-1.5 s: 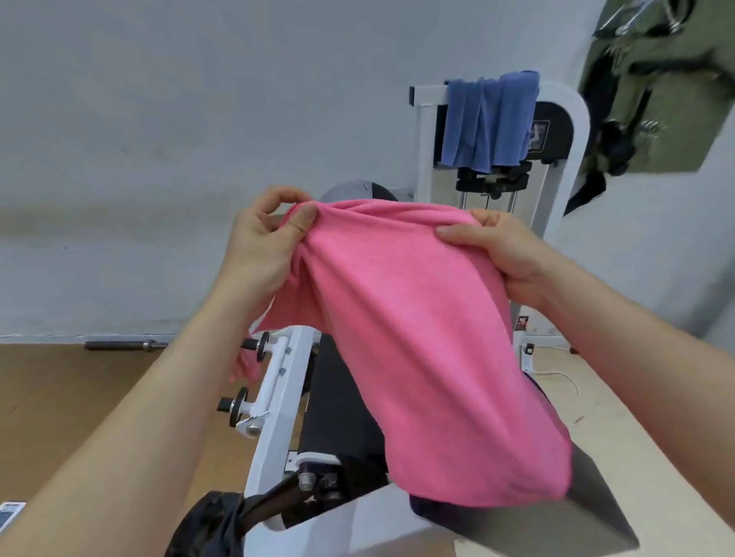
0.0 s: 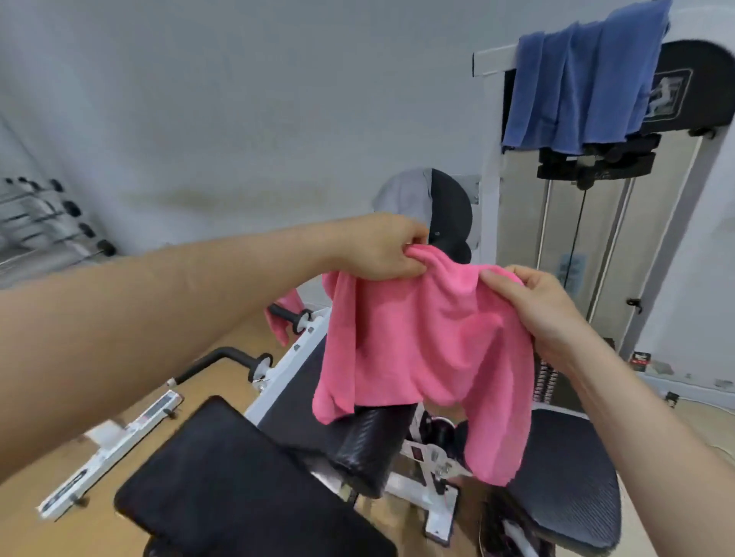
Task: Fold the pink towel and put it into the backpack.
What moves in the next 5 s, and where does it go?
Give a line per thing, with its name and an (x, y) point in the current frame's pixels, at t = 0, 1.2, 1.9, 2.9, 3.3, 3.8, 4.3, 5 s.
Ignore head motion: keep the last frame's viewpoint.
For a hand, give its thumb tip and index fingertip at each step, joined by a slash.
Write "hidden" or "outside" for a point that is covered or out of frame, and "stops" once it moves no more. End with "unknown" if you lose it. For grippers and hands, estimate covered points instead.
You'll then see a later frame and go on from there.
pink towel: (425, 339) (420, 299) (417, 309) (415, 215) (395, 268) (367, 212) (391, 315) (398, 319)
left hand: (425, 261)/(411, 259) (363, 273)/(365, 274) (439, 261)/(439, 268) (356, 229)/(342, 238) (381, 293)/(377, 299) (350, 237)/(342, 262) (423, 300)/(421, 315) (373, 266)/(367, 271)
right hand: (477, 273)/(477, 284) (470, 263)/(472, 266) (467, 249)/(465, 251) (464, 189)/(459, 183) (440, 246)/(440, 248) (408, 191)/(388, 181) (448, 242)/(439, 250) (444, 241)/(440, 242)

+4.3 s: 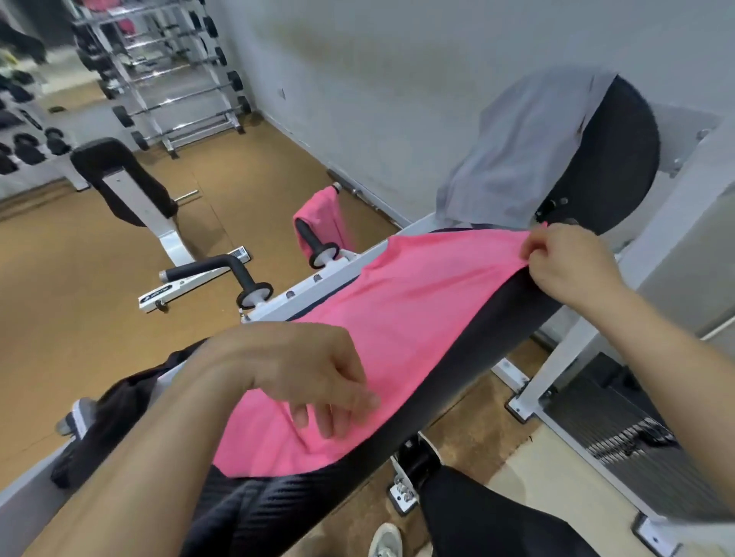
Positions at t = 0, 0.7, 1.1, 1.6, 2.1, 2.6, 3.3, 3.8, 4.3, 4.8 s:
pink towel: (385, 333) (405, 333) (416, 324) (419, 325) (414, 326) (376, 344) (364, 321) (339, 335) (337, 340) (362, 295)
left hand: (378, 399)/(362, 422) (421, 230)/(413, 230) (407, 232)/(423, 229) (408, 235)/(417, 231) (412, 235)/(427, 232) (313, 303)/(323, 302) (223, 322)/(222, 325) (197, 368)/(210, 361) (187, 379)/(192, 375) (203, 286)/(212, 276)
right hand: (544, 256)/(521, 262) (547, 243)/(537, 243) (562, 242)/(547, 221) (560, 237)/(549, 228) (541, 237)/(555, 225) (436, 239)/(447, 233) (246, 385)/(207, 361) (203, 463)/(136, 447) (158, 463)/(155, 460) (312, 322)/(283, 305)

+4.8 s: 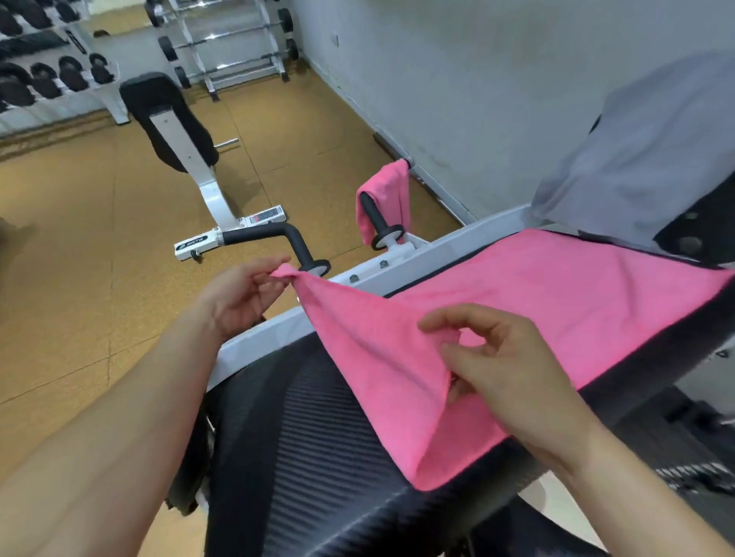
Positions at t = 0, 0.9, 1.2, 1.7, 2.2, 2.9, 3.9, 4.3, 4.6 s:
pink towel: (482, 316) (537, 313) (550, 298) (510, 342) (474, 386) (489, 361) (485, 311) (497, 119) (512, 271)
left hand: (281, 268)/(291, 258) (440, 316)/(474, 317) (394, 320)/(438, 299) (381, 372)/(384, 384) (415, 298)/(416, 297) (426, 270)/(421, 276) (413, 235)/(412, 233) (422, 135)/(419, 133) (509, 356)/(491, 329)
right hand: (441, 352)/(416, 331) (667, 277)/(658, 251) (516, 449)/(501, 395) (612, 430)/(582, 422) (575, 286)/(574, 268) (604, 265)/(595, 263) (577, 203)/(586, 205) (674, 87)/(656, 73) (690, 260)/(653, 258)

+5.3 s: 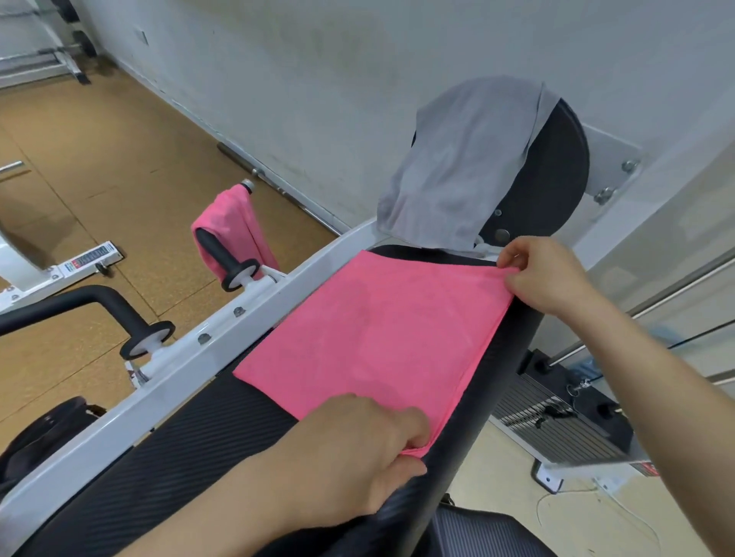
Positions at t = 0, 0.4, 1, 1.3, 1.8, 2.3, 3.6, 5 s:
pink towel: (385, 339) (391, 337) (400, 360) (395, 364) (399, 351) (397, 352) (433, 344) (431, 350)
left hand: (434, 447)/(425, 436) (419, 450)/(448, 439) (272, 365)/(274, 345) (263, 367)/(273, 341) (244, 376)/(260, 364) (257, 348)/(246, 350) (437, 511)/(423, 468) (312, 415)/(340, 400)
right hand: (516, 278)/(497, 269) (539, 276)/(512, 268) (387, 260)/(375, 254) (375, 250)/(377, 245) (373, 255)/(371, 253) (372, 231)/(367, 236) (510, 271)/(509, 255) (391, 473)/(386, 447)

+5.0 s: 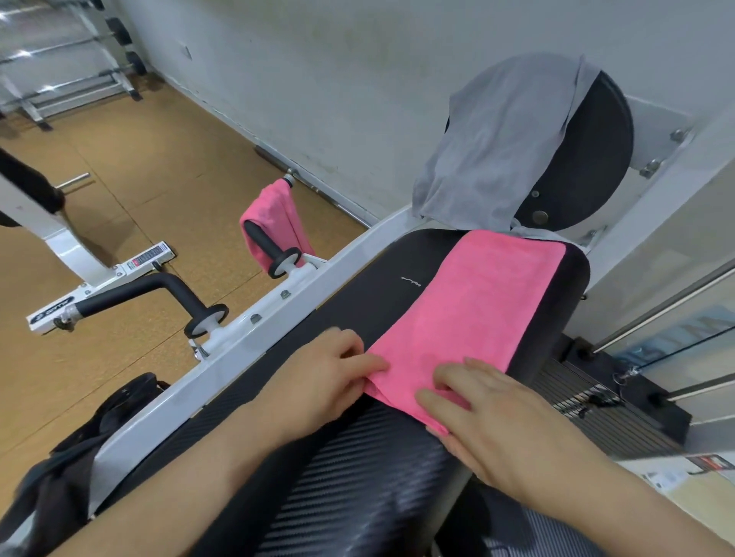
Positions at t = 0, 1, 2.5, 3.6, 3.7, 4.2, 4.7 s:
pink towel: (471, 316) (435, 373) (421, 350) (422, 335) (416, 335) (409, 353) (400, 346)
left hand: (360, 377)/(385, 364) (384, 434)/(370, 422) (411, 300)/(401, 297) (381, 369)/(398, 351) (377, 372)/(394, 364) (379, 354)/(382, 348) (360, 348)/(359, 322)
right hand: (436, 424)/(430, 403) (407, 315)/(399, 284) (463, 309)/(464, 303) (421, 416)/(412, 342) (443, 398)/(428, 354) (455, 336)/(442, 314) (425, 310)/(426, 295)

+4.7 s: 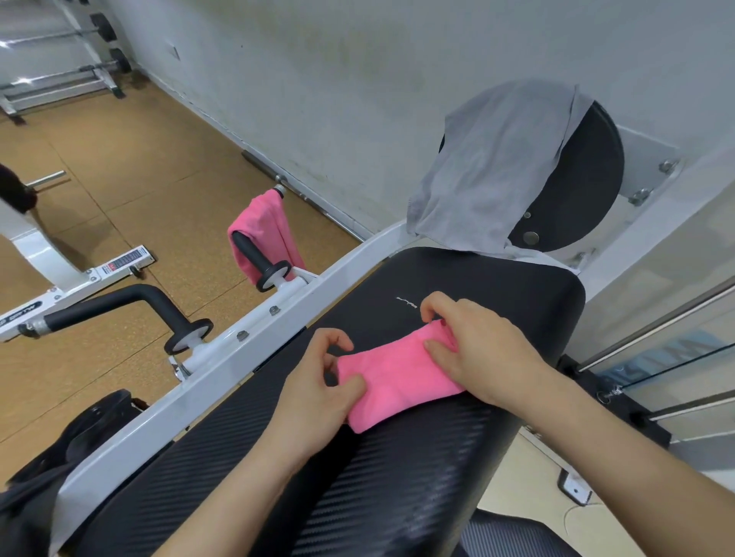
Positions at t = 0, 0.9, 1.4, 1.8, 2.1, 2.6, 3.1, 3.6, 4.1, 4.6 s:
pink towel: (399, 376) (441, 350) outside outside outside hidden hidden outside outside outside
left hand: (356, 376)/(357, 349) (396, 328)/(400, 331) outside/(712, 504) outside outside unknown
right hand: (425, 337)/(426, 321) (487, 326)/(475, 322) outside outside outside unknown

